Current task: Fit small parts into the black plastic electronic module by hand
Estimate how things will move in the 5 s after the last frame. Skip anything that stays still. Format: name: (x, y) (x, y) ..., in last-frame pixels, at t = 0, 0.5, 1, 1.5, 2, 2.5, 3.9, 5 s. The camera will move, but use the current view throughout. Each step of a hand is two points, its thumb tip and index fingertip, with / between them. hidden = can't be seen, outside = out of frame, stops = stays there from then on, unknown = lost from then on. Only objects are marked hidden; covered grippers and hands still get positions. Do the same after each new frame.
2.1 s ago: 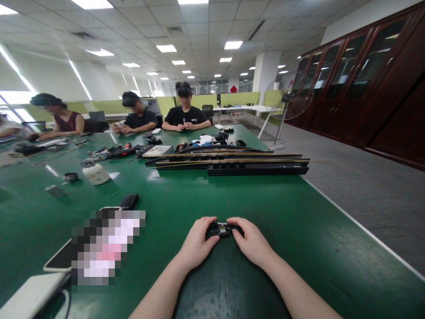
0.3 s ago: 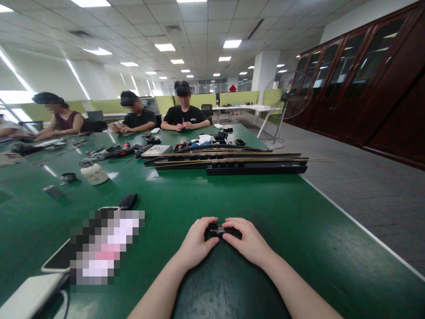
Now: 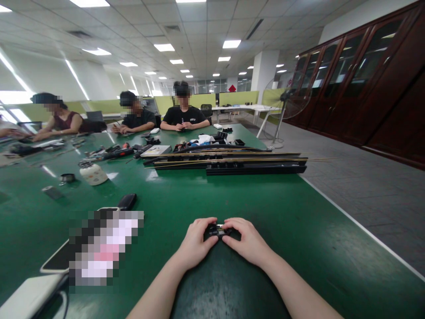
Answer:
small circuit board with metal connector: (220, 229) (221, 230) (225, 223) (230, 216) (233, 214) (234, 213) (236, 211) (221, 229)
right hand: (225, 238)/(221, 230) (225, 237)/(222, 231) (228, 228)/(226, 221) (231, 220)/(231, 216) (235, 215)/(235, 211) (236, 214)/(234, 209) (238, 212)/(237, 209) (224, 235)/(218, 228)

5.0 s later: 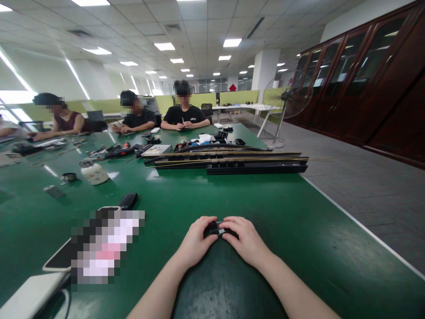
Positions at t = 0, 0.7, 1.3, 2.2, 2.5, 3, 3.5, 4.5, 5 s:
small circuit board with metal connector: (221, 229) (221, 229) (222, 226) (222, 226) (222, 227) (223, 229) (224, 230) (231, 217) (236, 214)
right hand: (225, 235)/(218, 227) (224, 238)/(220, 229) (228, 233)/(223, 219) (229, 231)/(225, 221) (230, 232)/(226, 220) (227, 238)/(222, 227) (227, 240)/(222, 230) (232, 222)/(232, 215) (236, 217)/(237, 212)

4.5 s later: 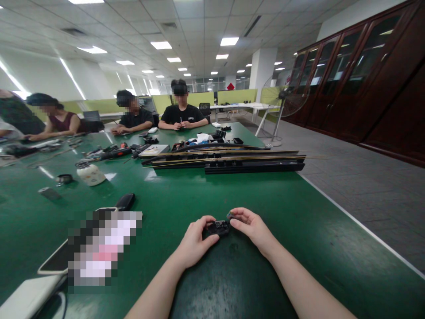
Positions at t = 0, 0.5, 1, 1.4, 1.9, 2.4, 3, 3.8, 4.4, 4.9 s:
black plastic electronic module: (217, 229) (218, 229) (218, 228) (218, 228) (217, 227) (218, 228) (218, 227) (218, 229) (219, 218) (214, 226)
small circuit board with metal connector: (229, 216) (234, 213) (236, 210) (237, 209) (237, 209) (233, 213) (226, 218) (220, 227) (220, 217) (216, 225)
left hand: (216, 237)/(216, 221) (216, 237)/(216, 222) (216, 237)/(216, 222) (216, 236)/(216, 221) (216, 237)/(216, 221) (216, 237)/(216, 221) (216, 237)/(216, 220) (215, 237)/(216, 220) (205, 210)/(205, 205) (202, 209)/(219, 212)
right hand: (230, 221)/(230, 213) (234, 216)/(235, 211) (237, 213)/(237, 209) (239, 211)/(237, 208) (238, 211)/(238, 207) (234, 215)/(233, 210) (228, 223)/(226, 214) (227, 236)/(220, 218) (225, 228)/(223, 210) (224, 234)/(214, 219)

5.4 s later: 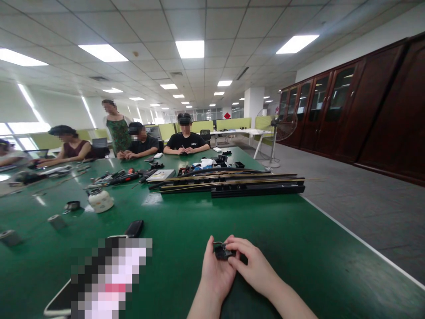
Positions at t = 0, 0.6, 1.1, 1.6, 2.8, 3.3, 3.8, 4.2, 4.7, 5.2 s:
small circuit board with metal connector: (228, 252) (228, 253) (229, 246) (236, 238) (243, 231) (243, 230) (244, 230) (238, 236) (231, 245) (229, 252)
right hand: (234, 261)/(225, 250) (232, 261)/(225, 254) (233, 250)/(228, 243) (238, 240)/(237, 233) (246, 231)/(244, 229) (246, 231)/(244, 230) (247, 231)/(244, 230) (239, 238)/(238, 231) (235, 250)/(229, 240) (231, 261)/(224, 251)

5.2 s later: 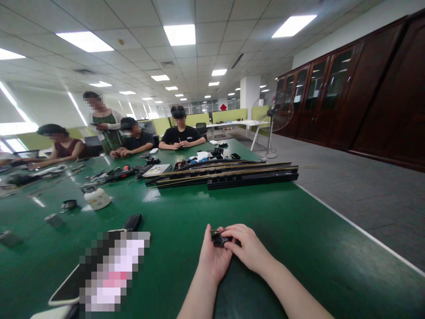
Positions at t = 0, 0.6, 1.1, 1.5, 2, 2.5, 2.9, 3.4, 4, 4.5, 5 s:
right hand: (226, 246)/(220, 238) (229, 242)/(222, 229) (231, 237)/(224, 229) (231, 233)/(226, 228) (237, 225)/(233, 219) (236, 225)/(232, 222) (236, 225)/(233, 222) (236, 224)/(233, 222) (237, 222)/(233, 222) (227, 245)/(222, 235) (227, 247)/(223, 240)

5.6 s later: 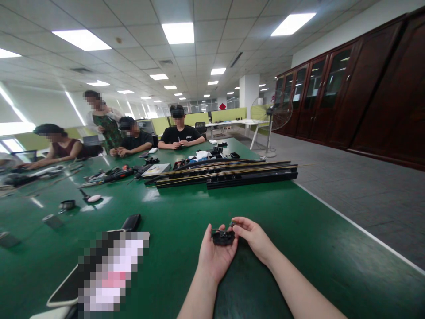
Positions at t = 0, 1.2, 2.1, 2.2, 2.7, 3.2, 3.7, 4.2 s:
small circuit board with metal connector: (232, 224) (239, 216) (231, 223) (228, 228) (226, 238) stops
right hand: (233, 227)/(232, 221) (241, 219)/(240, 215) (232, 227)/(232, 220) (229, 232)/(228, 224) (228, 246)/(222, 239) (229, 248)/(222, 237) (230, 248)/(223, 233) (229, 247)/(223, 231)

